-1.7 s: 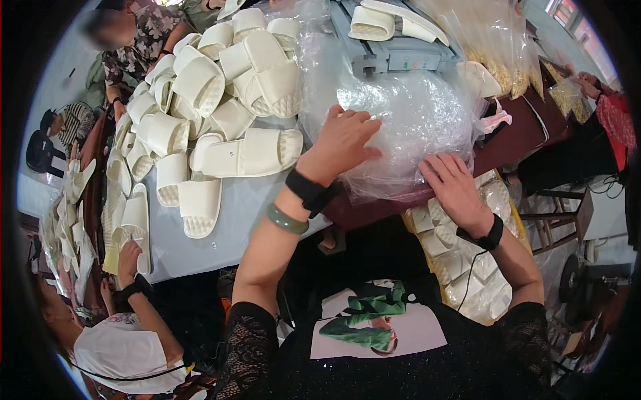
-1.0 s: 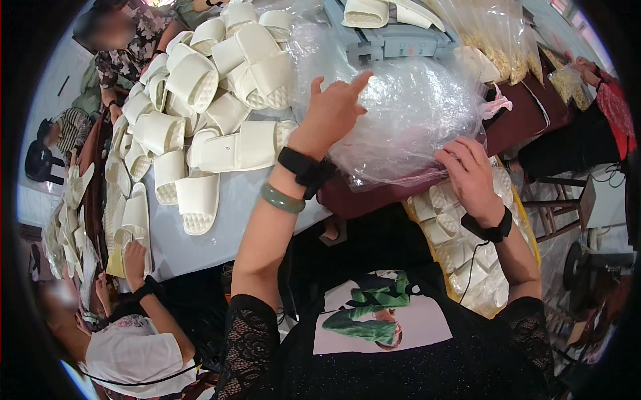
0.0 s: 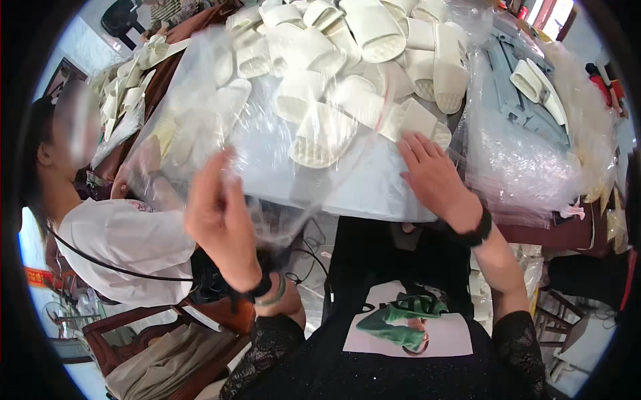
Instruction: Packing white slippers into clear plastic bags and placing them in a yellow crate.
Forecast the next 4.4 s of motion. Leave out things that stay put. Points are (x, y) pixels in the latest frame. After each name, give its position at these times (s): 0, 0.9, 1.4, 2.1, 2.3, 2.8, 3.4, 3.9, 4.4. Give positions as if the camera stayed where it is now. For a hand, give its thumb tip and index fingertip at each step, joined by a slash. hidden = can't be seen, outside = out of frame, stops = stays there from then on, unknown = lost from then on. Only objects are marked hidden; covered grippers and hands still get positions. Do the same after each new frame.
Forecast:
clear plastic bag: (255, 140) (282, 220) (264, 213) (272, 178) (283, 177) (288, 195) (286, 192) (327, 129) (298, 142)
white slipper: (406, 120) (337, 210) (319, 197) (374, 184) (368, 182) (373, 209) (448, 172) (440, 251) (428, 188)
white slipper: (324, 130) (324, 130) (324, 130) (324, 130) (304, 137) (334, 176) (466, 115) (397, 201) (419, 131)
white slipper: hidden (396, 149) (410, 133) (415, 131) (415, 131) (415, 131) (415, 131) (415, 131) hidden
left hand: (235, 172)/(225, 152) (330, 239)/(323, 227) (290, 233)/(295, 224) (290, 159)/(252, 137) (312, 155)/(275, 121) (321, 210)/(298, 159) (232, 168)/(228, 147) (324, 130)/(316, 116) (365, 171)/(351, 151)
right hand: (411, 177)/(406, 150) (361, 219)/(355, 198) (428, 154)/(422, 137) (366, 199)/(364, 171) (361, 188)/(357, 157) (346, 215)/(337, 192) (479, 175)/(470, 142) (434, 217)/(424, 213) (417, 157)/(415, 149)

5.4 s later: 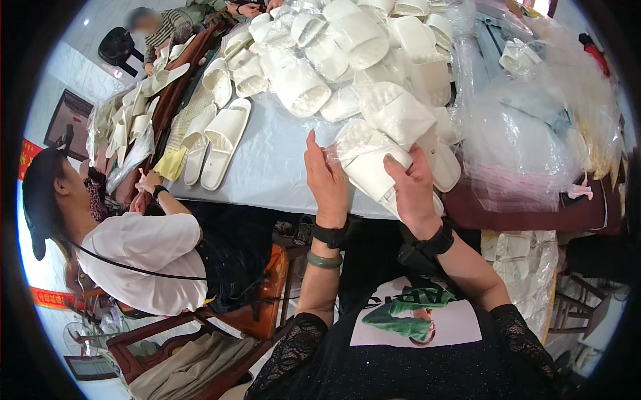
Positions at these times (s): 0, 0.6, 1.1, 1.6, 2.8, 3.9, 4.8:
clear plastic bag: (346, 90) (386, 102) (399, 116) (427, 128) (560, 304) (497, 351) (504, 349)
white slipper: (381, 172) (395, 166) (394, 171) (398, 130) (540, 274) (482, 345) (490, 345)
white slipper: (411, 128) (424, 123) (423, 133) (442, 99) (570, 312) (501, 358) (510, 355)
left hand: (332, 153)/(313, 131) (383, 200)/(368, 155) (416, 164)/(427, 125) (466, 257)/(494, 238) (487, 319)/(501, 334) (457, 287)/(476, 277) (452, 289)/(472, 279)
right hand: (388, 158)/(393, 138) (397, 159)/(407, 136) (390, 176)/(410, 138) (396, 135)/(414, 103) (555, 285)/(555, 284) (473, 350)/(470, 351) (480, 364)/(481, 355)

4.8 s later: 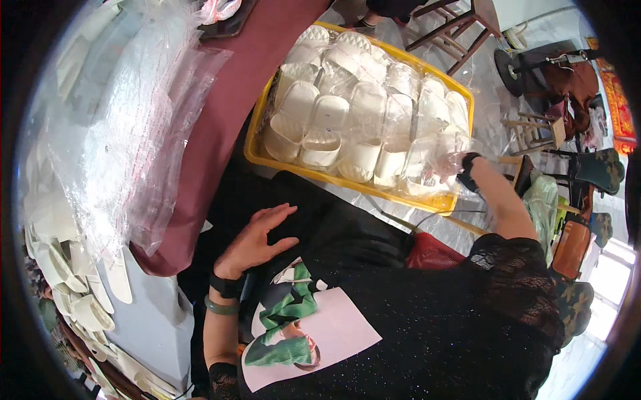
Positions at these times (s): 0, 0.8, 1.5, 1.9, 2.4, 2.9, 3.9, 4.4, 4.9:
white slipper: (446, 162) (446, 160) (444, 148) (444, 148) (444, 148) hidden hidden hidden hidden
right hand: (438, 179)/(429, 171) (415, 142)/(437, 115) (419, 123)/(433, 108) (318, 142)/(304, 114) (321, 108)/(321, 86) (339, 99)/(336, 97) (109, 159)/(77, 172) (154, 168)/(123, 173) (186, 201)/(161, 199)

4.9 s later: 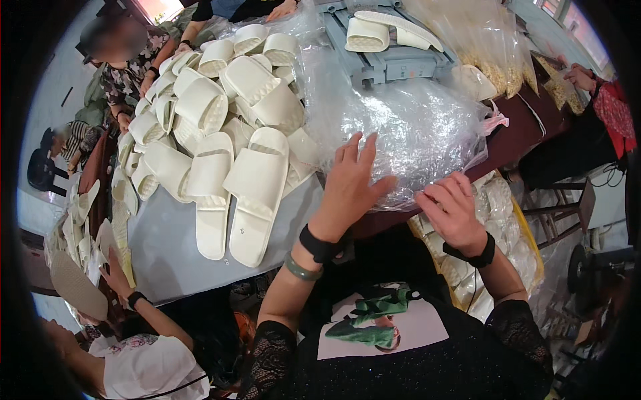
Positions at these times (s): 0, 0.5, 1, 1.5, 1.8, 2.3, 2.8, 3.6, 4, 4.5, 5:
clear plastic bag: (411, 145) (397, 153) (136, 219) (178, 224) (170, 236) (132, 248) (140, 182) (194, 170) (175, 175) (175, 184) (218, 159)
white slipper: (212, 193) (212, 193) (212, 193) (212, 193) (248, 204) (254, 193) (263, 204) (303, 285) (282, 236) (275, 221) (279, 233)
white slipper: (257, 195) (257, 195) (257, 195) (272, 182) (280, 160) (289, 141) (317, 157) (286, 223) (288, 181) (298, 166) (302, 174)
left hand: (384, 166)/(382, 145) (354, 148)/(351, 144) (144, 246)/(143, 231) (218, 226)/(227, 217) (214, 242)/(208, 224) (171, 239)/(154, 227) (189, 182)/(173, 178) (212, 188)/(208, 185) (226, 232)/(215, 210) (259, 235)/(250, 206) (277, 203)/(277, 170)
right hand: (429, 208)/(424, 194) (416, 223)/(413, 210) (304, 266)/(292, 250) (275, 220)/(269, 181) (262, 196)/(278, 168) (276, 166)/(272, 141) (297, 188)/(281, 156) (310, 262)/(283, 242) (283, 221)/(266, 197) (285, 207)/(270, 176) (286, 221)/(268, 184)

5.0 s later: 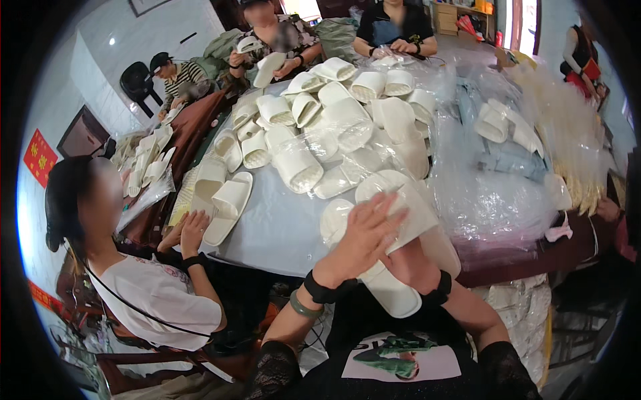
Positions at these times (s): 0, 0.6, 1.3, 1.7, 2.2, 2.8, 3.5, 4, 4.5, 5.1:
clear plastic bag: (376, 180) (382, 167) (402, 176) (410, 184) (400, 192) (404, 212) (409, 212) (490, 209) (527, 329) (505, 315)
white slipper: (371, 258) (359, 243) (377, 200) (388, 215) (367, 216) (374, 219) (387, 215) (507, 225) (532, 316) (515, 297)
white slipper: (413, 220) (422, 201) (414, 199) (431, 202) (417, 203) (417, 206) (444, 199) (524, 241) (540, 341) (517, 321)
left hand: (389, 234)/(401, 209) (339, 235)/(334, 211) (377, 271)/(341, 229) (396, 248)/(416, 230) (401, 263)/(421, 230) (412, 299)/(434, 287) (366, 299)/(374, 280) (391, 304)/(410, 293) (465, 345)/(489, 343) (460, 313)/(469, 308)
right hand: (378, 251)/(380, 215) (395, 228)/(397, 211) (412, 214)/(419, 208) (421, 226)/(428, 218) (403, 229)/(410, 220) (388, 209)/(398, 198) (423, 207)/(425, 195) (455, 246)/(468, 234) (528, 333)/(523, 336) (511, 302)/(509, 308)

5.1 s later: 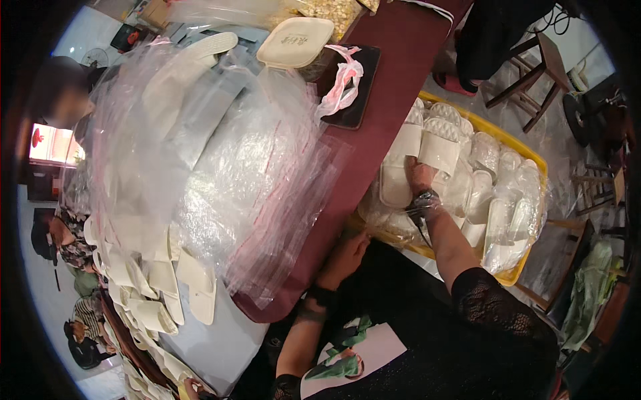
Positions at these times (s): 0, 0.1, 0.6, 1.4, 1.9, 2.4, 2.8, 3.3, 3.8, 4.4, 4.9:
white slipper: (197, 283) (197, 283) (197, 283) hidden hidden (210, 305) (205, 332) (195, 320) (185, 336) stops
clear plastic bag: (421, 165) (404, 164) hidden hidden hidden hidden hidden hidden hidden hidden hidden
white slipper: (401, 160) (384, 157) hidden hidden hidden hidden hidden hidden hidden hidden hidden
white slipper: (438, 160) (419, 159) hidden hidden hidden hidden hidden hidden hidden hidden hidden
white slipper: hidden hidden (144, 228) (135, 227) (129, 226) (144, 280) (186, 297) (203, 293) (191, 307) stops
left hand: (365, 243)/(368, 226) (349, 257)/(350, 241) (334, 307)/(335, 285) outside outside/(131, 376) (216, 295)/(187, 281) (212, 338)/(188, 325) (209, 320)/(188, 315) (213, 343)/(186, 340) (205, 329)/(170, 316) (243, 240)/(218, 219)
right hand: (410, 152)/(418, 153) (391, 154)/(402, 150) (418, 149)/(427, 143) (332, 321)/(306, 304) (161, 238)/(139, 227) (176, 283)/(167, 287) (202, 310)/(191, 309) (211, 312)/(193, 305) (177, 225)/(166, 194) (223, 192)/(201, 170) (170, 223)/(144, 205)

